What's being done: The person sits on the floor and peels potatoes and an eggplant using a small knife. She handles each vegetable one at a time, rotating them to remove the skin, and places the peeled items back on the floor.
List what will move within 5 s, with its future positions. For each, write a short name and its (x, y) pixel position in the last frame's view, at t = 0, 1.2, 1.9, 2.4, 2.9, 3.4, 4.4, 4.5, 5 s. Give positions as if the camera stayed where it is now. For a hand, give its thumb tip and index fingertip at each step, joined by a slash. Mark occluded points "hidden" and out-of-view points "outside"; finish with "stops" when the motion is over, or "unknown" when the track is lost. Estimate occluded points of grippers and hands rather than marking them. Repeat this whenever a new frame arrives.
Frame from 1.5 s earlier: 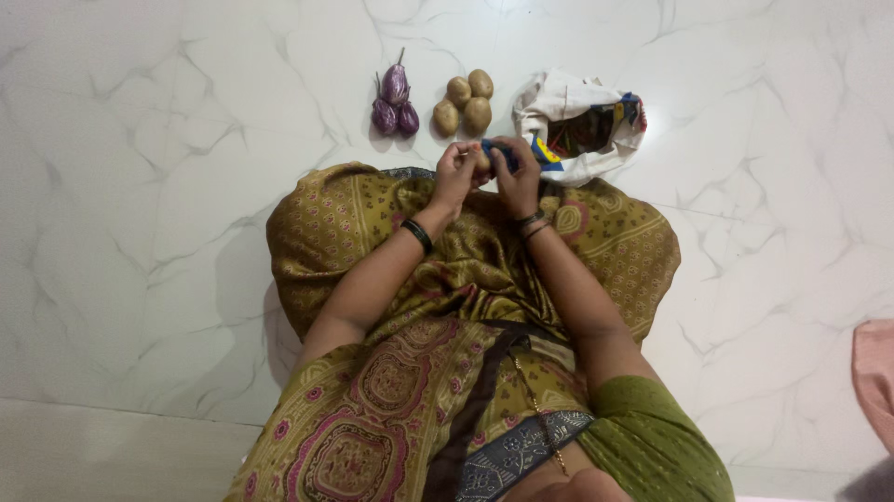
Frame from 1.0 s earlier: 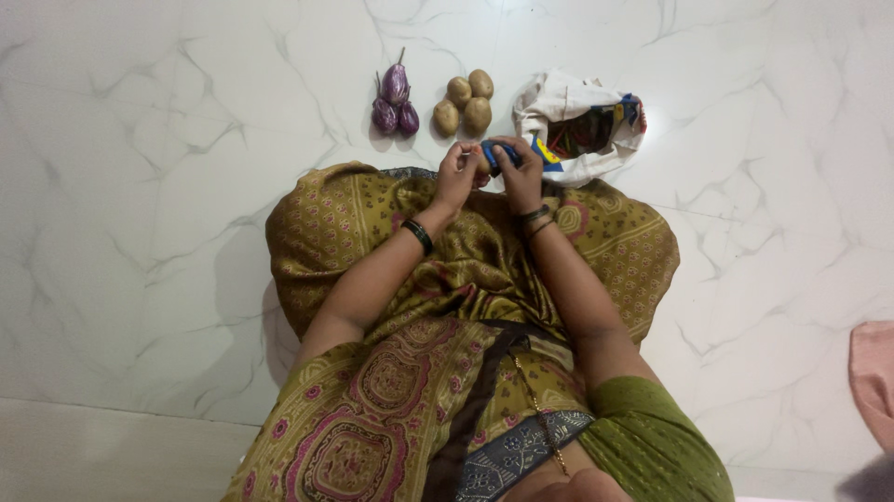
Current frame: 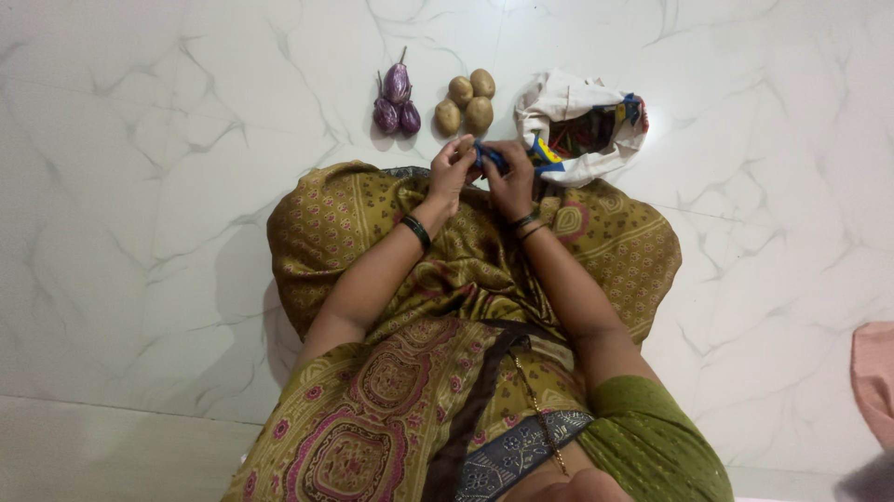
brown potato: (468, 148) (471, 155) (480, 155) (467, 148) (481, 144) (491, 154) hidden hidden hidden
blue peeler: (487, 156) (489, 154) (494, 147) (481, 153) (498, 147) (504, 151) (669, 237) (674, 248) (687, 234)
left hand: (475, 147)/(473, 133) (479, 150)/(480, 142) (482, 150)/(481, 141) (476, 144)/(477, 137) (487, 156)/(484, 137) (492, 164)/(486, 142) (309, 170)/(306, 163) (313, 204)/(296, 176) (330, 206)/(325, 201)
right hand: (486, 160)/(488, 147) (492, 153)/(493, 144) (497, 143)/(493, 137) (485, 162)/(485, 147) (506, 144)/(502, 138) (512, 142)/(498, 140) (647, 240)/(658, 218) (643, 252)/(655, 223) (672, 227)/(678, 226)

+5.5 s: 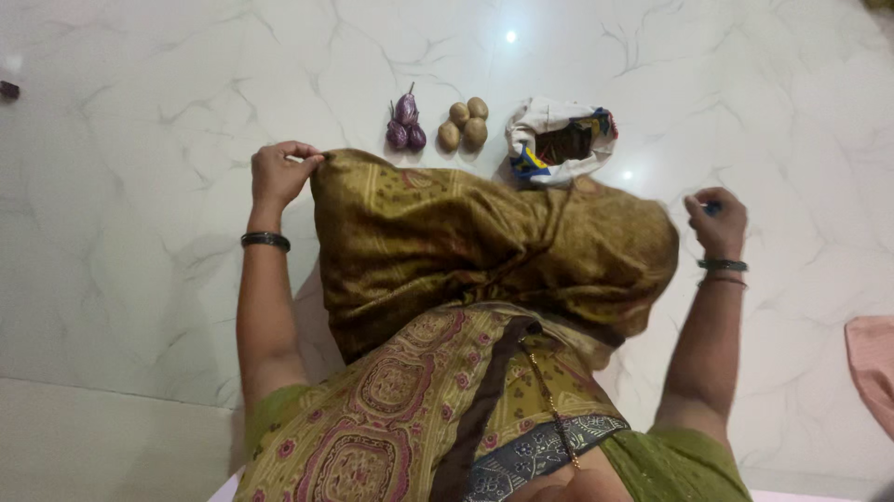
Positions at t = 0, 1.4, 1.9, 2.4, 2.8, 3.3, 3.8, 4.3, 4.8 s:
brown potato: hidden hidden (452, 131) (481, 130) (486, 129) (497, 138) (495, 141) (489, 133) (486, 132)
blue peeler: (711, 209) (696, 150) (506, 104) (500, 137) (503, 128) (511, 122) (511, 123) (507, 129) (504, 131)
left hand: (319, 156)/(315, 155) (284, 213)/(272, 233) (446, 107)/(450, 105) (485, 152)/(489, 118) (487, 140)/(489, 124) (493, 148)/(496, 128) (492, 146)/(495, 127) (491, 143)/(498, 117) (493, 145)/(498, 118)
right hand: (687, 197)/(695, 199) (695, 134)/(689, 129) (511, 111)/(512, 84) (499, 135)/(500, 123) (488, 143)/(497, 117) (514, 126)/(507, 108) (513, 130)/(510, 116) (507, 136)/(506, 124) (504, 140)/(506, 129)

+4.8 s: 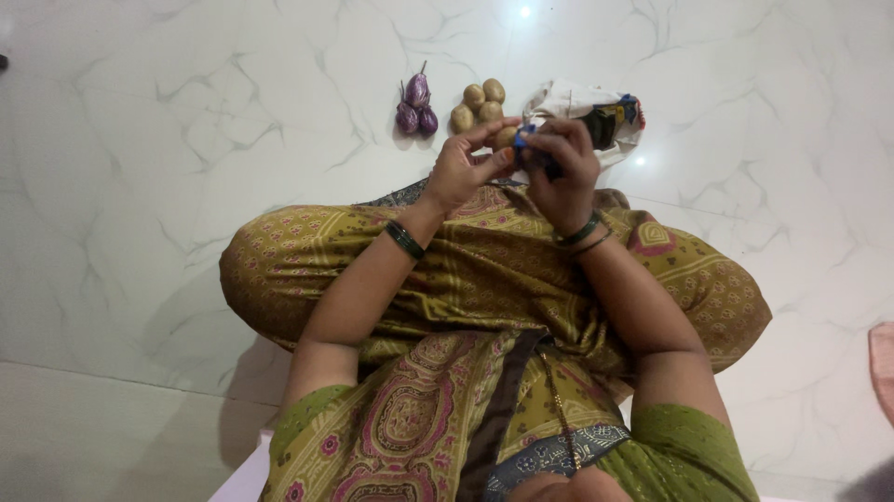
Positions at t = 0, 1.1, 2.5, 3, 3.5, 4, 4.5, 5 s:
blue peeler: (527, 142) (534, 141) (544, 133) (536, 133) (537, 133) (522, 136) (515, 143) (517, 141)
left hand: (513, 157)/(520, 125) (514, 156)/(519, 121) (513, 152)/(523, 128) (508, 148)/(514, 119) stops
right hand: (527, 152)/(529, 140) (526, 146)/(530, 134) (539, 135)/(537, 119) (534, 136)/(536, 118) (529, 138)/(531, 121) (517, 145)/(517, 133) (512, 155)/(512, 140) (518, 150)/(514, 139)

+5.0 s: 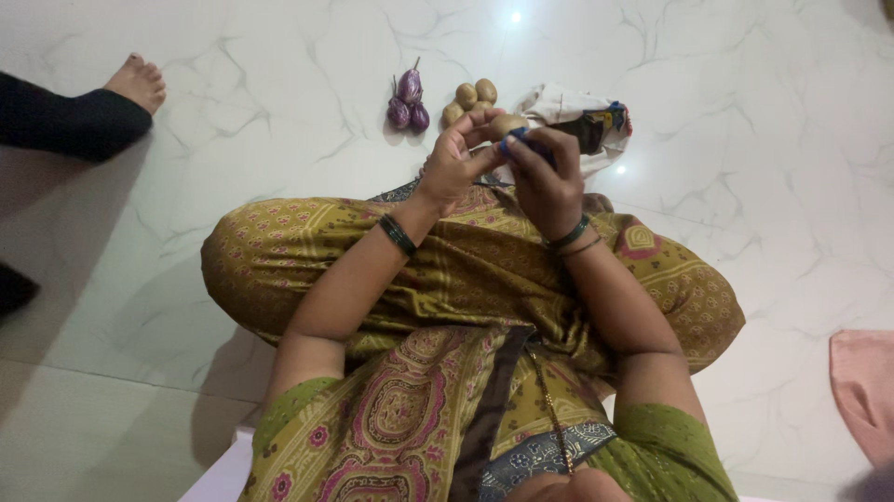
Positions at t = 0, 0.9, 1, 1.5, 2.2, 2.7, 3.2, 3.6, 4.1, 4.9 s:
blue peeler: (515, 142) (537, 134) (536, 136) (537, 135) (522, 139) (534, 135) (536, 133) (517, 145) (512, 148) (519, 142)
right hand: (515, 151)/(513, 140) (534, 136)/(533, 119) (530, 141)/(531, 123) (534, 137)/(534, 120) (519, 146)/(519, 130) (532, 139)/(529, 122) (535, 135)/(531, 121) (513, 151)/(517, 137) (509, 155)/(512, 140) (520, 147)/(521, 130)

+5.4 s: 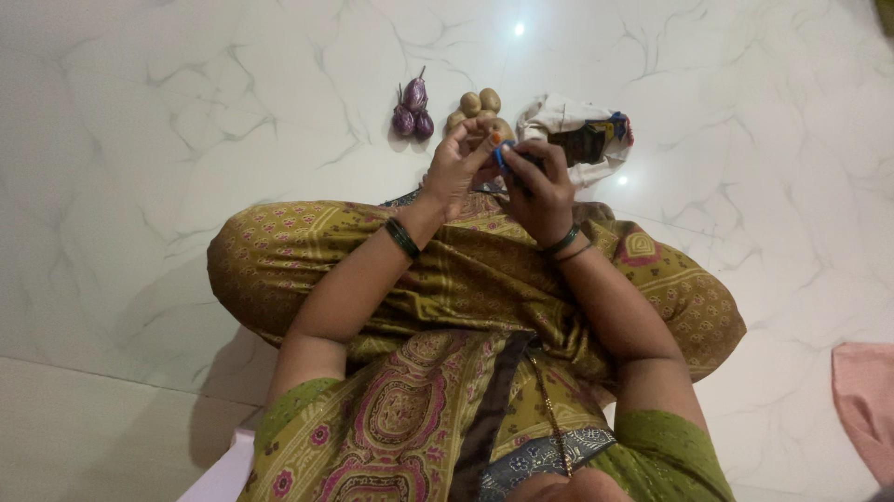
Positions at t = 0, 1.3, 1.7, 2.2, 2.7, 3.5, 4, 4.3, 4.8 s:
brown potato: (499, 135) (496, 137) (513, 149) (502, 140) (496, 139) (503, 143) (493, 135) (510, 147) (507, 146)
blue peeler: (507, 156) (514, 154) (537, 140) (518, 149) (508, 150) (522, 142) (504, 148) (530, 139) (527, 140)
left hand: (498, 137)/(498, 125) (497, 138)/(495, 128) (511, 154)/(512, 137) (502, 148)/(502, 133) (495, 140)/(491, 128) (502, 151)/(506, 131) (494, 140)/(498, 126) (507, 156)/(507, 130) (501, 152)/(506, 126)
right hand: (507, 165)/(508, 151) (511, 160)/(515, 145) (536, 143)/(534, 129) (515, 155)/(517, 140) (509, 161)/(509, 143) (521, 147)/(522, 132) (505, 157)/(502, 144) (530, 138)/(526, 125) (528, 142)/(526, 127)

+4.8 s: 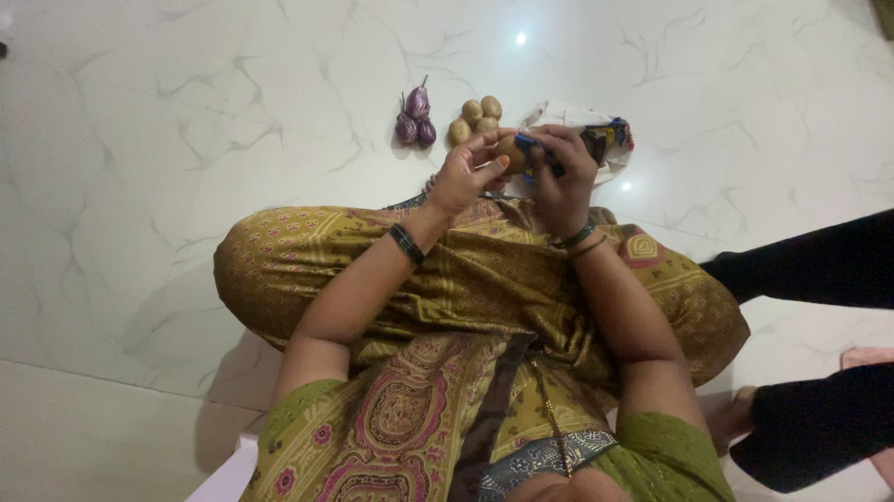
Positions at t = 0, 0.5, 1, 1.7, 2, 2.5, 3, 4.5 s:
blue peeler: (531, 146) (517, 156) (508, 159) (501, 163) (532, 150) (514, 161) (503, 164) (527, 148)
left hand: (506, 159)/(510, 134) (500, 146)/(508, 132) (497, 146)/(504, 127) (491, 142)/(498, 121) (504, 158)/(517, 134) (494, 152)/(508, 138) (493, 146)/(498, 129) (500, 155)/(509, 140)
right hand: (531, 149)/(530, 134) (511, 163)/(514, 148) (506, 169)/(504, 157) (498, 173)/(497, 162) (530, 151)/(532, 139) (509, 163)/(511, 150) (501, 171)/(503, 155) (523, 154)/(526, 139)

